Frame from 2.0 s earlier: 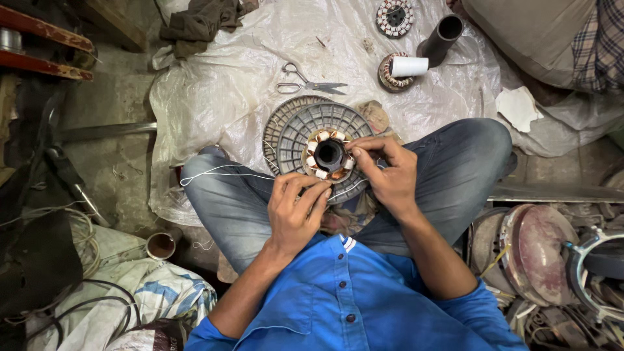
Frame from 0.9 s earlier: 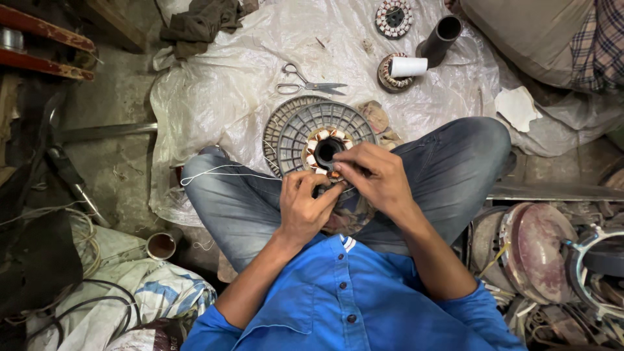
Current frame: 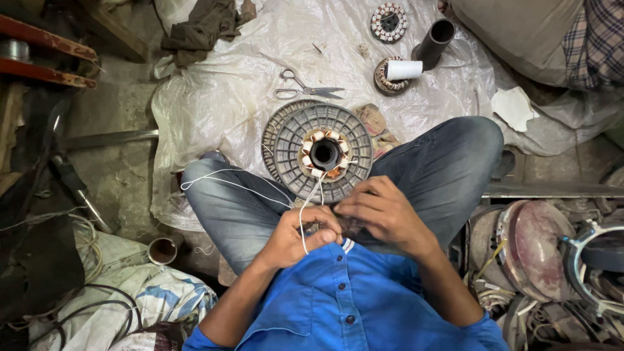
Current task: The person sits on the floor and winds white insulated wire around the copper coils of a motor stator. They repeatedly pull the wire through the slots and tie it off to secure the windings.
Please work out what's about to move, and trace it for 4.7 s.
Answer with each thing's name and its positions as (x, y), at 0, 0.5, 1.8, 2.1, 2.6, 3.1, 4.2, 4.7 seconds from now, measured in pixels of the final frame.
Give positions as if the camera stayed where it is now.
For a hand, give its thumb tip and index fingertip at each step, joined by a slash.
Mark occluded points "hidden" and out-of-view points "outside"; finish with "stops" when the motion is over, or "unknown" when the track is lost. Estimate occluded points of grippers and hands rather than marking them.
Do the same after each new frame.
white tying wire: (304, 207) (370, 174) (389, 166) (421, 161) (366, 171) (394, 164) (384, 146) (392, 148)
left hand: (334, 236)/(337, 235) (312, 205)/(320, 211) (307, 200)/(311, 199) (309, 204)/(312, 204) (313, 205)/(314, 204) (308, 205)/(308, 204) (334, 209)/(332, 198) (330, 189)/(330, 176)
right hand: (356, 218)/(339, 205) (508, 138)/(552, 121) (512, 114)/(566, 96) (354, 194)/(359, 185) (367, 187)/(377, 161) (533, 128)/(558, 126) (357, 180)/(359, 171) (384, 241)/(384, 223)

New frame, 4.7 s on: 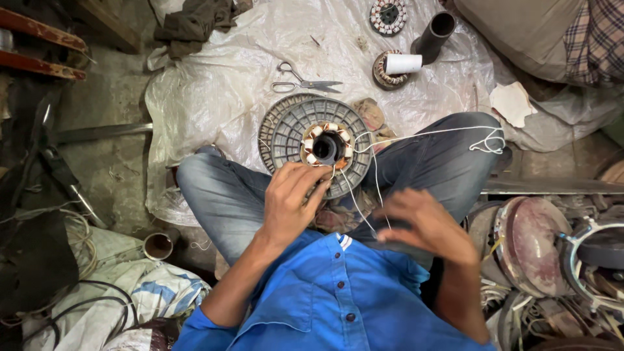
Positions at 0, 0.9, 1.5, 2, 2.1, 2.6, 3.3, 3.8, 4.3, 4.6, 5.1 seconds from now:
white tying wire: (390, 141) (392, 140) (387, 143) (391, 143) (392, 142) (386, 140) (388, 147) (358, 160) (320, 193) (322, 149) (288, 159)
left hand: (327, 183)/(327, 170) (324, 179)/(326, 164) (321, 181)/(320, 161) (315, 186)/(314, 170) (314, 187)/(314, 171) (317, 222)/(311, 216) (328, 229)/(313, 191) (218, 185)/(194, 163) (244, 194)/(251, 191) (206, 179)/(175, 161) (122, 171)/(135, 167)
right hand: (381, 236)/(382, 218) (336, 245)/(325, 234) (314, 248)/(308, 238) (320, 255)/(308, 247) (321, 256)/(308, 247) (358, 249)/(353, 240) (343, 214)/(344, 205) (407, 154)/(409, 151) (358, 200)/(363, 190) (382, 163)/(387, 153) (403, 156)/(406, 148)

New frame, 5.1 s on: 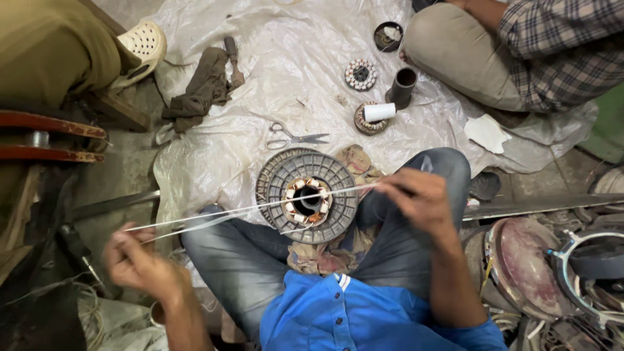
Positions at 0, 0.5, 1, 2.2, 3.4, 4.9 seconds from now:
white tying wire: (273, 204) (309, 231) (319, 267) (316, 216) (308, 218) (294, 234)
left hand: (125, 231)/(137, 226) (299, 238)/(296, 229) (299, 308)/(299, 302) (308, 220)/(299, 207) (309, 223)/(299, 205) (326, 259)/(323, 241)
right hand: (374, 190)/(376, 182) (326, 233)/(324, 224) (357, 189)/(354, 181) (331, 208)/(331, 204) (320, 181)/(320, 179) (309, 291)/(301, 280)

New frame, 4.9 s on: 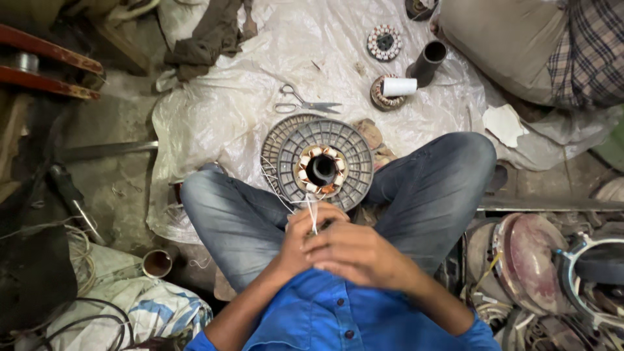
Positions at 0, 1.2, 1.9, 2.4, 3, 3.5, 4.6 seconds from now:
white tying wire: (312, 213) (345, 196) (361, 190) (405, 176) (403, 170) (367, 176) (389, 170)
left hand: (341, 242)/(340, 223) (327, 228)/(332, 235) (321, 226)/(326, 228) (320, 224)/(324, 225) (310, 219)/(316, 221) (303, 206)/(309, 196) (317, 202)/(317, 189)
right hand: (323, 272)/(318, 261) (353, 205)/(358, 196) (377, 194)/(385, 189) (347, 203)/(354, 192) (348, 200)/(353, 186) (377, 174)/(381, 163) (333, 215)/(327, 205)

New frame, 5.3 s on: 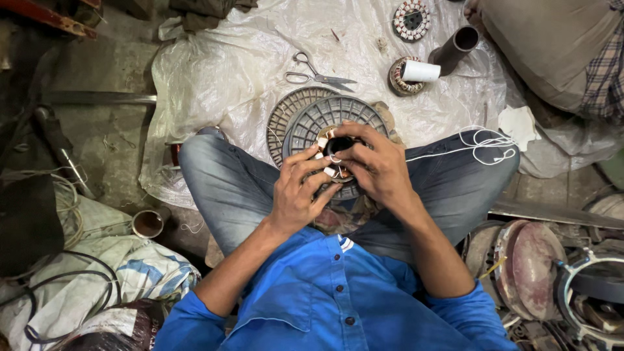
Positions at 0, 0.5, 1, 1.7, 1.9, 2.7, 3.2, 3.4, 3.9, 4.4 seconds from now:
white tying wire: (429, 156) (437, 153) (435, 158) (450, 200) (452, 196) (432, 221) (436, 222) (434, 217) (438, 190) (372, 190)
left hand: (338, 185)/(329, 177) (339, 184)/(339, 167) (338, 186)/(337, 169) (336, 186)/(335, 169) (326, 188)/(330, 172) (324, 189)/(330, 173) (330, 189)/(333, 171) (338, 231)/(342, 211) (337, 250)/(333, 208) (259, 224)/(263, 225)
right hand: (340, 162)/(342, 154) (341, 157)/(340, 150) (356, 185)/(369, 167) (346, 204)/(359, 183) (336, 202)/(339, 193) (340, 227)/(335, 233) (336, 246)/(343, 232) (353, 256)/(357, 246) (362, 235)/(365, 226) (468, 159)/(473, 162)

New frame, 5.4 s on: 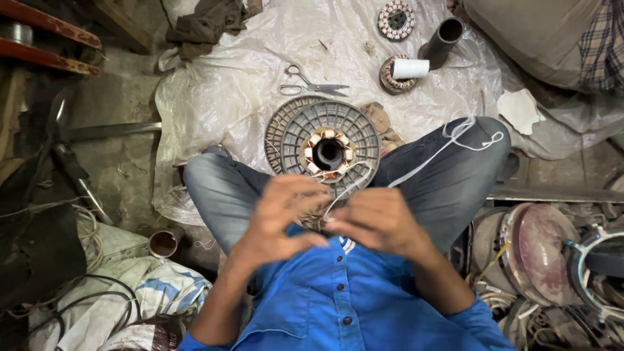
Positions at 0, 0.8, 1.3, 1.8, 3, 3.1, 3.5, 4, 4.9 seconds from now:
white tying wire: (405, 177) (403, 177) (289, 154) (291, 181) (297, 191) (301, 191) (250, 194) (255, 194) (259, 193)
left hand: (317, 242)/(315, 205) (323, 233)/(322, 207) (241, 175)/(207, 152) (245, 185)/(256, 188) (285, 202)/(281, 191) (297, 201)/(291, 188) (331, 217)/(326, 202) (336, 215)/(329, 203) (337, 211)/(335, 198)
right hand: (335, 228)/(341, 217) (335, 224)/(338, 214) (378, 183)/(384, 175) (375, 185)/(376, 174) (392, 167)/(388, 154) (361, 184)/(359, 169) (343, 200)/(340, 188) (341, 204)/(338, 193) (339, 207)/(334, 193)

